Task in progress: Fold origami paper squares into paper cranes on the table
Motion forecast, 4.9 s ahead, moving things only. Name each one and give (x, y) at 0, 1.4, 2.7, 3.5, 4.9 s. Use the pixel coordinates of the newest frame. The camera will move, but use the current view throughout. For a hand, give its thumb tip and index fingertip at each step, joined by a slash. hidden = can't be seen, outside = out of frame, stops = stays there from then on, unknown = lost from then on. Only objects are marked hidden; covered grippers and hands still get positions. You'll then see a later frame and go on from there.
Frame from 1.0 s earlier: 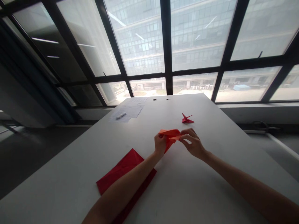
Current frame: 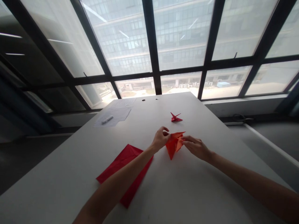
orange origami paper: (174, 142) (177, 141) (176, 144) (179, 147) (124, 173)
red origami paper square: (125, 170) (125, 170) (125, 170) (125, 170) (165, 136)
left hand: (172, 134)/(171, 132) (176, 140)/(173, 135) (176, 151)/(175, 142) (170, 150)/(170, 135) (156, 130)/(164, 134)
right hand: (186, 144)/(180, 144) (184, 138)/(182, 139) (190, 140)/(189, 141) (180, 157)/(176, 142) (177, 130)/(181, 123)

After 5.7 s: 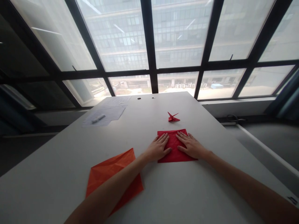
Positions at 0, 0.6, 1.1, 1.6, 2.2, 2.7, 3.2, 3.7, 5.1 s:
red origami paper square: (175, 146) (177, 147) (181, 155) (175, 136) (177, 149) (178, 147) (176, 146) (177, 148) (178, 150)
left hand: (172, 149)/(171, 136) (170, 144)/(167, 133) (173, 150)/(172, 135) (149, 130)/(149, 125) (175, 153)/(174, 138) (173, 146)/(175, 146) (175, 147)/(176, 144) (173, 148)/(176, 142) (170, 145)/(174, 144)
right hand: (178, 147)/(176, 135) (182, 141)/(179, 137) (186, 144)/(186, 140) (191, 149)/(186, 151) (180, 151)/(178, 138) (187, 140)/(185, 135) (181, 147)/(181, 140) (183, 149)/(177, 144) (184, 153)/(181, 142)

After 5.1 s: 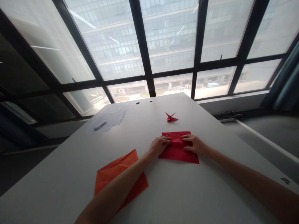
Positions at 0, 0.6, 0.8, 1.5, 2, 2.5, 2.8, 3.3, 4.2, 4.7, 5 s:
red origami paper square: (178, 147) (178, 145) (178, 145) (179, 145) (177, 134) (176, 134) (175, 134) (175, 138) (178, 137) (177, 138) (181, 140)
left hand: (170, 142)/(174, 142) (171, 146)/(172, 136) (171, 145)/(172, 136) (169, 138)/(171, 138) (171, 136)/(166, 130) (175, 139)/(173, 130) (173, 138)/(172, 131) (173, 138)/(172, 131) (170, 137)/(170, 131) (169, 134)/(168, 133) (170, 138)/(171, 135)
right hand: (184, 149)/(180, 139) (184, 147)/(181, 136) (186, 144)/(182, 137) (184, 139)/(181, 142) (185, 135)/(182, 135) (186, 134)/(184, 138) (185, 135)/(184, 140) (184, 136)/(179, 136) (187, 133)/(185, 128) stops

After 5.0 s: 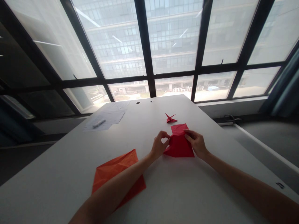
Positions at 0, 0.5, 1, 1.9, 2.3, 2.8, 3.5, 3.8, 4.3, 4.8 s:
red origami paper square: (179, 141) (178, 139) (177, 143) (176, 144) (177, 146) (178, 141) (180, 149) (176, 147) (177, 147) (179, 149)
left hand: (169, 138)/(170, 136) (173, 140)/(174, 139) (173, 140)/(175, 136) (172, 139)/(174, 135) (175, 141)/(176, 139) (176, 143)/(174, 136) (177, 152)/(181, 142) (178, 153)/(178, 140) (174, 146)/(175, 140) (173, 145)/(173, 141)
right hand: (185, 135)/(184, 130) (184, 135)/(184, 130) (183, 137)/(180, 134) (175, 144)/(174, 140) (178, 142)/(181, 130) (179, 140)/(181, 132) (181, 142)/(179, 132) (175, 153)/(173, 141) (185, 145)/(180, 138) (183, 144)/(180, 142)

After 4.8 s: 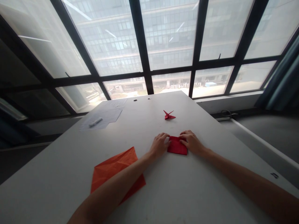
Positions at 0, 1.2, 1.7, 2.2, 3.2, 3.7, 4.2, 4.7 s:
red origami paper square: (178, 145) (176, 143) (175, 143) (174, 143) (174, 143) (176, 144) (175, 144) (173, 138)
left hand: (171, 142)/(172, 137) (177, 149)/(180, 139) (177, 150)/(177, 138) (177, 149)/(177, 142) (171, 146)/(178, 140) (173, 146)/(180, 142) (172, 143)/(171, 135) (169, 138)/(171, 138)
right hand: (181, 140)/(178, 138) (181, 144)/(176, 143) (186, 137)/(181, 135) (179, 143)/(178, 143) (177, 146)/(171, 137) (179, 139)/(179, 138) (180, 142)/(180, 142) (180, 138)/(178, 140)

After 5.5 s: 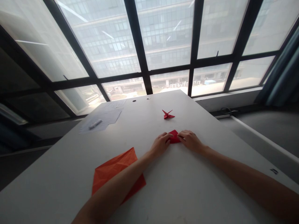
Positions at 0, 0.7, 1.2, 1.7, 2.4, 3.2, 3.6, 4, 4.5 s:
left hand: (170, 141)/(174, 138) (171, 142)/(171, 135) (171, 142)/(171, 128) (168, 140)/(170, 138) (172, 145)/(176, 138) (169, 144)/(175, 141) (170, 139)/(167, 129) (174, 143)/(175, 139) unknown
right hand: (179, 138)/(178, 139) (178, 139)/(177, 135) (179, 139)/(175, 131) (179, 139)/(176, 138) (179, 145)/(174, 141) (182, 139)/(183, 142) (178, 142)/(176, 137) (180, 135)/(180, 137) (180, 134)/(180, 130)

